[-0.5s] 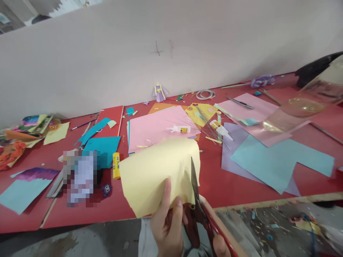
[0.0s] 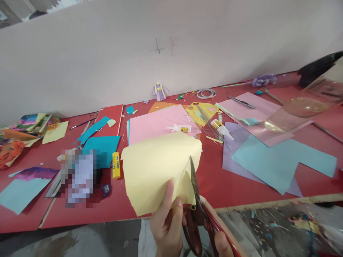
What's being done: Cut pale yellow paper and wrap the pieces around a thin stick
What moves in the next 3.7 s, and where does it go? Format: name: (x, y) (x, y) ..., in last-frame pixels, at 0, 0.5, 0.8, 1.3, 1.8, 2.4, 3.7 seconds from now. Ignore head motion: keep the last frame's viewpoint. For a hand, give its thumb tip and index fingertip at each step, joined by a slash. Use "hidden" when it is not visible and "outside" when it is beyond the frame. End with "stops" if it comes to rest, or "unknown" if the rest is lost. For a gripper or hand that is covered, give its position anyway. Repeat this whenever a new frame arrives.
large pale yellow paper sheet: (159, 171) (156, 172) (156, 170) (155, 171) (157, 171) (156, 171) (181, 178)
large red-handled scissors: hidden (200, 212) (201, 212) (201, 211) (202, 209) (200, 208) (241, 193)
left hand: (177, 198)/(169, 183) (177, 200)/(170, 186) (178, 201)/(170, 186) (177, 200)/(170, 186) (177, 196)/(156, 181) (177, 196)/(155, 180) (170, 197)/(171, 174)

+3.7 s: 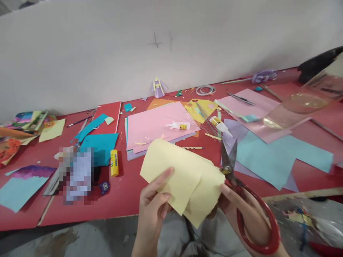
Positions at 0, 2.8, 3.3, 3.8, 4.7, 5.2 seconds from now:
large pale yellow paper sheet: (180, 175) (165, 162) (162, 159) (162, 159) (156, 158) (145, 154)
large red-handled scissors: (238, 189) hidden (211, 221) (211, 223) (213, 224) (227, 204)
small pale yellow paper piece: hidden hidden hidden hidden (181, 196) (172, 186)
left hand: (168, 194)/(169, 172) (167, 187)/(163, 171) (165, 189)/(162, 171) (166, 188)/(162, 172) (168, 193)/(162, 175) (159, 184)/(138, 167)

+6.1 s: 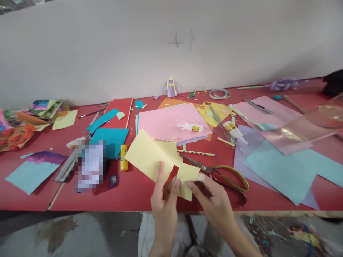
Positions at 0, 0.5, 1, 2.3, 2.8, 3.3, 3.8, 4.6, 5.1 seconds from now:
large pale yellow paper sheet: (151, 156) (150, 150) (151, 147) (182, 163) (221, 175) (213, 180) stops
small pale yellow paper piece: (187, 178) (188, 183) (191, 191) (202, 177) (239, 180) (253, 172) (202, 147) (198, 138) (204, 136)
thin stick with yellow paper wraps: hidden hidden hidden (155, 141) (155, 141) (163, 138) (160, 137) (183, 132) (184, 130)
left hand: (175, 178)/(157, 164) (176, 178)/(155, 162) (172, 177)/(151, 163) (196, 204)/(214, 204) (168, 159)/(175, 151) (158, 148)/(164, 137) (151, 144)/(156, 139) (181, 144)/(179, 139) (187, 143)/(185, 139)
right hand: (189, 183)/(186, 184) (190, 185)/(188, 188) (194, 190)/(190, 194) (209, 176)/(203, 176) (244, 183)/(245, 192) (257, 175)/(265, 196) (206, 145)/(217, 159) (201, 133)/(207, 145) (209, 130)/(210, 141)

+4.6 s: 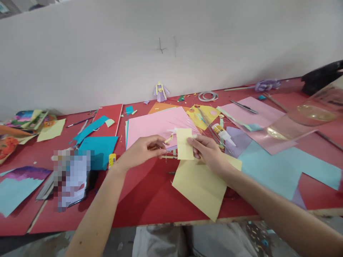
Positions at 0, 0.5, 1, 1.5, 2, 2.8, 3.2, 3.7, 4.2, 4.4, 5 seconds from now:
small pale yellow paper piece: (185, 143) (190, 141) (197, 140) (189, 145) (187, 146) (187, 146) (184, 141) (182, 139) stops
thin stick with yellow paper wraps: (167, 140) (170, 137) (174, 138) (178, 145) (181, 147) (181, 149) (181, 144) (178, 143) (177, 143) stops
left hand: (167, 151)/(166, 146) (174, 150)/(173, 145) (175, 151)/(173, 143) (180, 154)/(177, 150) (183, 158)/(182, 157) (183, 160)/(185, 158) (181, 156)/(182, 153) stops
right hand: (187, 139)/(194, 150) (194, 136)/(196, 146) (199, 133)/(204, 145) (190, 139)/(196, 151) (188, 140)/(195, 152) (189, 141)/(197, 153) (185, 147)/(191, 148) (181, 154)/(179, 151) (181, 154)/(180, 153) stops

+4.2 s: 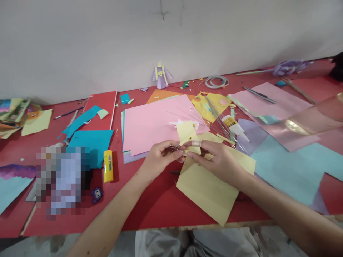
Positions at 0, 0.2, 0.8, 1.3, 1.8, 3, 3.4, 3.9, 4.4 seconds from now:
left hand: (186, 152)/(185, 150) (186, 152)/(185, 150) (186, 153)/(186, 151) (187, 153)/(187, 155) stops

